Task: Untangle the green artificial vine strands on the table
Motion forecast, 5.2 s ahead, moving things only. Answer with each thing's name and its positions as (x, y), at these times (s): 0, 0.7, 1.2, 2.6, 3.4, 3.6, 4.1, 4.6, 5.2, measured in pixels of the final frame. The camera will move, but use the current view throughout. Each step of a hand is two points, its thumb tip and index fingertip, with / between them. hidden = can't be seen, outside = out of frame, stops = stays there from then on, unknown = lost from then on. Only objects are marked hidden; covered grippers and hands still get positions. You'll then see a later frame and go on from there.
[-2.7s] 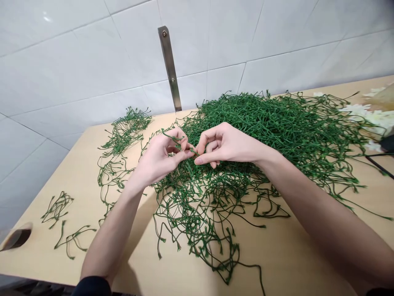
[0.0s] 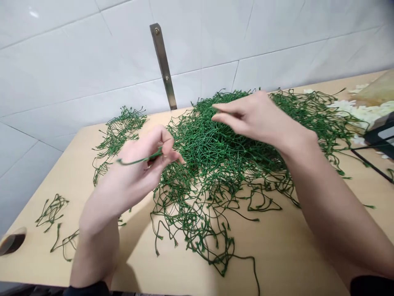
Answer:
green artificial vine bunch: (161, 154) (184, 148) (185, 147) (177, 146) (182, 150) (183, 151) (184, 147) (187, 149) (188, 149)
left hand: (167, 155)/(163, 161) (186, 150)/(181, 147) (180, 151)/(181, 152) (176, 147)/(175, 150) (180, 151)/(177, 152) (187, 153)/(178, 152) (187, 152)/(181, 150) (185, 157)/(181, 155) (186, 160)/(181, 158)
right hand: (217, 118)/(216, 122) (192, 157)/(197, 157) (191, 147)/(189, 152) (203, 129)/(211, 146) (192, 155)/(196, 156) (192, 154)/(193, 152) (191, 152)/(192, 152) (194, 152)/(188, 152) (189, 155)/(190, 158)

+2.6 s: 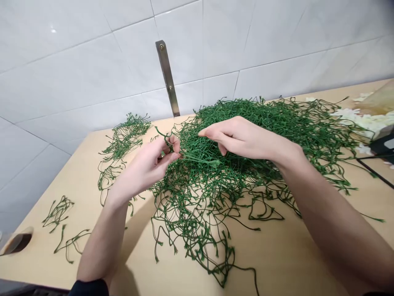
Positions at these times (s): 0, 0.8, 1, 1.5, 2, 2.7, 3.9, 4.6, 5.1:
green artificial vine bunch: (177, 153) (183, 157) (184, 158) (185, 154) (188, 156) (188, 156) (177, 158) (186, 166) (189, 172)
left hand: (177, 154)/(176, 157) (181, 158)/(178, 158) (187, 160)/(178, 159) (188, 159)/(182, 157) (185, 164)/(182, 161) (186, 166)/(182, 164) (177, 160)/(175, 169) (192, 174)/(178, 173) (187, 179)/(178, 183)
right hand: (202, 138)/(210, 154) (191, 162)/(196, 163) (192, 161)/(193, 159) (192, 159)/(192, 159) (194, 158)/(189, 159) (190, 162)/(191, 164) unknown

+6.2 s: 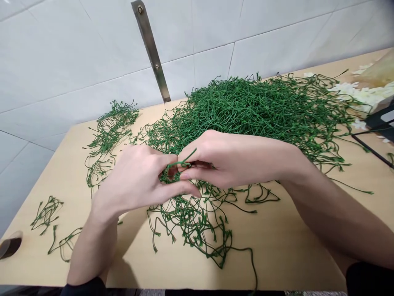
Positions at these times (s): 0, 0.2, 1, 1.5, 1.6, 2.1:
green artificial vine bunch: (175, 169) (175, 170) (174, 213) (155, 179) (158, 181) (148, 183)
left hand: (199, 185)/(166, 181) (189, 171)/(170, 173) (177, 203)/(169, 222) (186, 177)/(174, 183) (187, 171)/(173, 178) (178, 175)/(157, 180)
right hand: (190, 173)/(204, 186) (189, 166)/(195, 178) (180, 216)/(202, 218) (174, 201)/(187, 183) (172, 190)/(186, 183) (177, 167)/(196, 184)

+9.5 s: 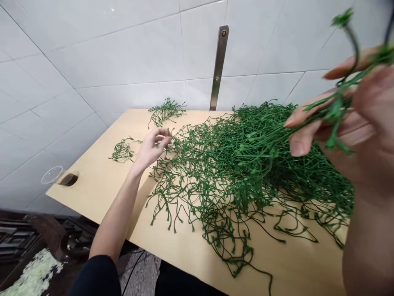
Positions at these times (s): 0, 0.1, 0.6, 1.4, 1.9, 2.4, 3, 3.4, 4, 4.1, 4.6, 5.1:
green artificial vine bunch: hidden hidden hidden (236, 138) (215, 146) (200, 164) (199, 182) (207, 184) (204, 193) stops
left hand: (173, 140)/(172, 139) (171, 131)/(169, 129) (176, 146)/(181, 147) (212, 180)/(213, 176) (166, 135)/(177, 165) (191, 148)/(190, 155) (202, 157)/(200, 161) (212, 166)/(205, 161) (210, 168)/(203, 165) (209, 168)/(204, 166) (214, 167)/(208, 168) (212, 168)/(207, 166)

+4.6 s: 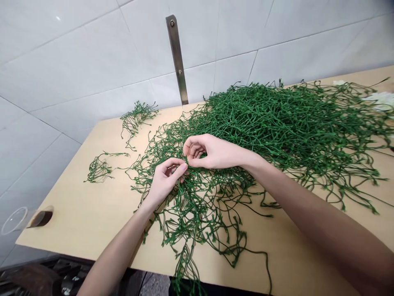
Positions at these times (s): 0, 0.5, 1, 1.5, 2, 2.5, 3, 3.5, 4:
green artificial vine bunch: (187, 196) (187, 197) (189, 196) (191, 200) (188, 201) (185, 204) (179, 188) (182, 189) (183, 191)
left hand: (190, 166)/(186, 168) (188, 167)/(184, 166) (190, 169)/(186, 168) (195, 177)/(192, 175) (184, 172)/(178, 189) (180, 188)/(173, 190) (153, 151)/(162, 169) (178, 160)/(177, 155) (180, 162)/(174, 159)
right hand: (191, 166)/(186, 160) (189, 171)/(186, 161) (194, 172)/(189, 170) (197, 172)/(195, 177) (184, 174)/(195, 184) (165, 197)/(201, 179) (175, 154)/(197, 161) (179, 160)/(185, 166) (182, 164)/(188, 166)

